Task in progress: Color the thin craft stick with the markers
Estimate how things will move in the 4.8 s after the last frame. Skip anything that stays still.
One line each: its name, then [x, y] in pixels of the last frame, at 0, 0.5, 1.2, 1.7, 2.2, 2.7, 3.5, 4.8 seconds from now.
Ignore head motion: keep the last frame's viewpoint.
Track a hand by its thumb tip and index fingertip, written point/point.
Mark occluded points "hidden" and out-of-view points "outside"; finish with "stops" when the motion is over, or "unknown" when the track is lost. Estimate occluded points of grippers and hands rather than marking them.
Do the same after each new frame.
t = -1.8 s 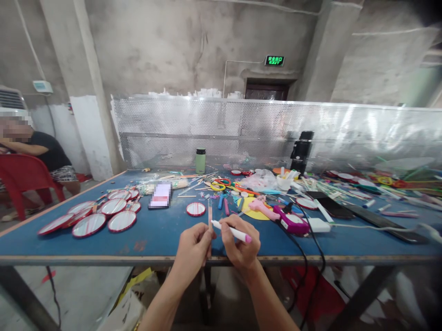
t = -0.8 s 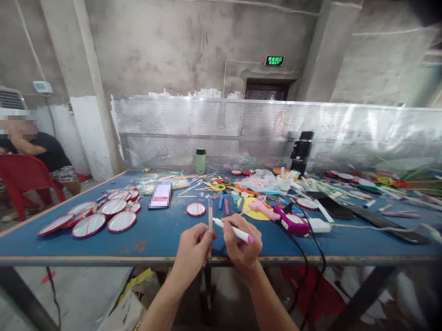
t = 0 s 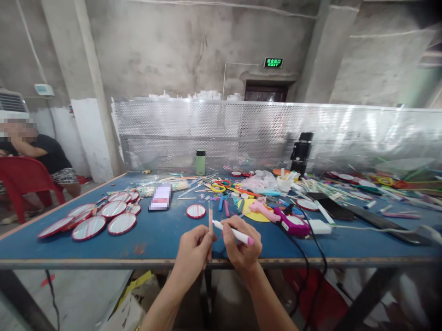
thin wooden craft stick: [211, 224] [212, 225] [213, 224] [209, 221] [218, 212] [221, 214] [223, 219] [223, 219]
white marker with pink end: [233, 232] [234, 232] [235, 231] [243, 221] [252, 214] [249, 213] [248, 220] [248, 222]
left hand: [218, 229]/[214, 244] [219, 229]/[215, 244] [220, 231]/[217, 246] [216, 225]/[215, 237] [224, 216]/[223, 224] [226, 224]/[227, 230] [227, 230]/[228, 236] [227, 229]/[229, 236]
right hand: [226, 225]/[220, 229] [227, 224]/[221, 228] [229, 223]/[221, 228] [238, 212]/[232, 216] [248, 210]/[241, 210] [247, 210]/[242, 209] [243, 217]/[240, 219] [242, 218]/[240, 223]

